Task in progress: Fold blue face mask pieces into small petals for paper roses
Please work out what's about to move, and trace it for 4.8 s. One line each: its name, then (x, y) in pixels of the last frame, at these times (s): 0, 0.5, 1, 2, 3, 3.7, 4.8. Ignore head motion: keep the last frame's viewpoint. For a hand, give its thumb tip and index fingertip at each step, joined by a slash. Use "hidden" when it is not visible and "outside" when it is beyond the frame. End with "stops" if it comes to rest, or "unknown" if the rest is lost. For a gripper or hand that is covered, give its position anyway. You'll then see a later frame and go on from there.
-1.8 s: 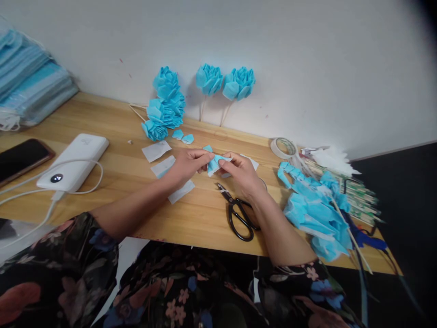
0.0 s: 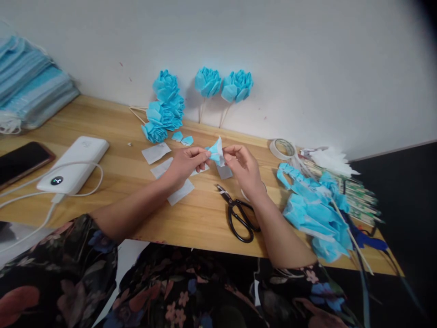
blue and white face mask piece: (216, 152) (216, 153) (218, 159) (215, 153) (217, 158) (220, 157) (217, 162)
left hand: (213, 153)/(210, 162) (213, 155)/(210, 163) (215, 160)/(210, 168) (212, 153)/(209, 163) (214, 156)/(209, 165) (216, 158)/(211, 160) (220, 163)/(211, 167)
right hand: (225, 154)/(225, 153) (222, 158)/(223, 161) (219, 158)/(222, 162) (214, 162)/(219, 161) (218, 158)/(219, 162) (219, 157)/(223, 164) (221, 161)/(218, 154)

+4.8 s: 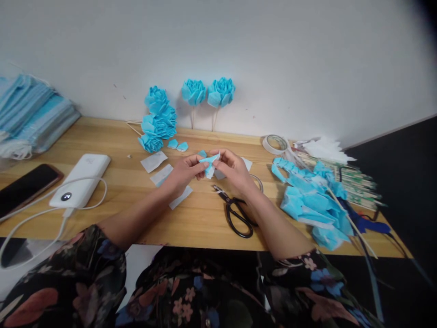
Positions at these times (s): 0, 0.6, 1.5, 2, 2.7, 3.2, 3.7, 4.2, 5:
blue and white face mask piece: (210, 164) (207, 161) (210, 163) (212, 160) (211, 161) (203, 154) (201, 154) (204, 157) (206, 155)
left hand: (212, 165)/(205, 170) (209, 161)/(202, 166) (211, 163)/(204, 169) (211, 163)/(203, 169) (211, 162)/(207, 164) (203, 154)/(197, 161) (201, 153)/(197, 161) (205, 157)/(200, 165) (207, 159)/(201, 165)
right hand: (213, 163)/(211, 157) (219, 152)/(214, 157) (209, 165)/(217, 171) (211, 161)/(218, 168) (210, 163)/(217, 169) (214, 164)/(204, 157) (208, 167)/(201, 172) (211, 165)/(203, 168) (209, 164)/(208, 153)

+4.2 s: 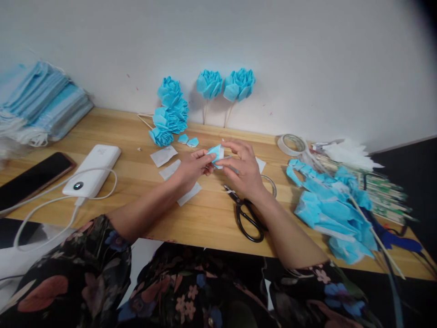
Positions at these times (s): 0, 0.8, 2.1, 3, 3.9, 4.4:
blue and white face mask piece: (216, 154) (219, 152) (220, 159) (219, 164) stops
left hand: (218, 155)/(211, 162) (219, 156)/(213, 162) (224, 165)/(216, 168) (223, 166)/(216, 169) (222, 165)/(216, 166) (220, 164)/(215, 164)
right hand: (222, 163)/(214, 165) (221, 162)/(220, 150) (222, 162)/(222, 160) (227, 159)/(219, 160) (227, 161)/(214, 161) (226, 157)/(225, 167)

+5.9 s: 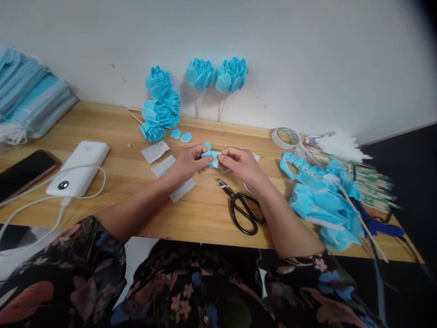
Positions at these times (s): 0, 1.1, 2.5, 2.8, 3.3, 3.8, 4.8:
blue and white face mask piece: (212, 159) (208, 152) (211, 153) (215, 151) (216, 148) (210, 152) (207, 152)
left hand: (215, 159)/(209, 161) (211, 148)/(205, 155) (216, 152)/(210, 155) (217, 150)/(212, 155) (212, 152)/(209, 158) (215, 158)/(209, 160) (210, 154)/(205, 157)
right hand: (217, 157)/(221, 165) (216, 163)/(205, 157) (215, 157)/(214, 152) (219, 154)/(220, 156) (221, 151)/(224, 156) (216, 157)/(219, 161) (230, 175)/(225, 177)

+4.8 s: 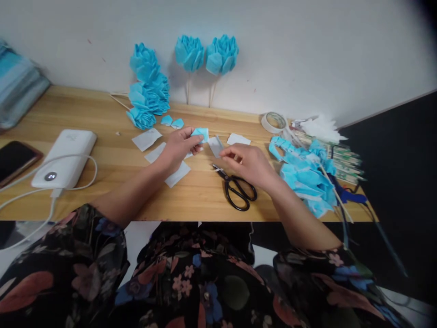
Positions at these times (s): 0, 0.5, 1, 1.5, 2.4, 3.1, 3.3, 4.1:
blue and white face mask piece: (201, 136) (202, 135) (202, 135) (202, 135) (210, 144) stops
left hand: (204, 139)/(199, 142) (204, 137)/(199, 141) (204, 138)/(200, 141) (204, 139)/(200, 142) (210, 147)/(205, 150) (211, 153)/(207, 156) (210, 152)/(207, 155) (211, 149)/(207, 153)
right hand: (224, 157)/(219, 160) (227, 169)/(224, 171) (219, 169)/(215, 171) (224, 163)/(225, 165) (225, 134)/(225, 137) (219, 146)/(214, 146) (218, 146)/(214, 148) (217, 149)/(211, 149)

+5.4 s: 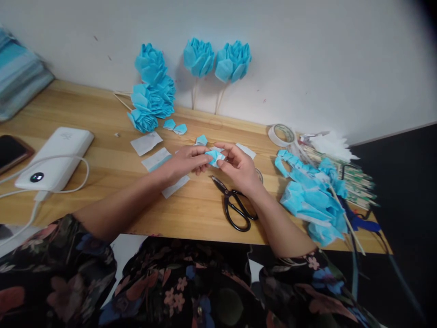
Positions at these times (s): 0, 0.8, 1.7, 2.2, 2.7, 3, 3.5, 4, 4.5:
blue and white face mask piece: (216, 157) (215, 157) (214, 156) (220, 153) (217, 152) (216, 151) (219, 148) (213, 158) (212, 156)
left hand: (214, 159)/(212, 163) (210, 159)/(203, 163) (214, 163)/(207, 164) (215, 152)/(210, 162) (212, 157)/(205, 159) (212, 156)/(203, 160) (210, 146)/(207, 155) (214, 153)/(209, 156) (215, 150)/(209, 158)
right hand: (216, 161)/(213, 146) (221, 158)/(217, 146) (220, 158)/(214, 145) (221, 157)/(219, 143) (228, 149)/(222, 140) (222, 156)/(218, 143) (222, 155)/(219, 143) (217, 163)/(212, 147) (215, 163)/(212, 146)

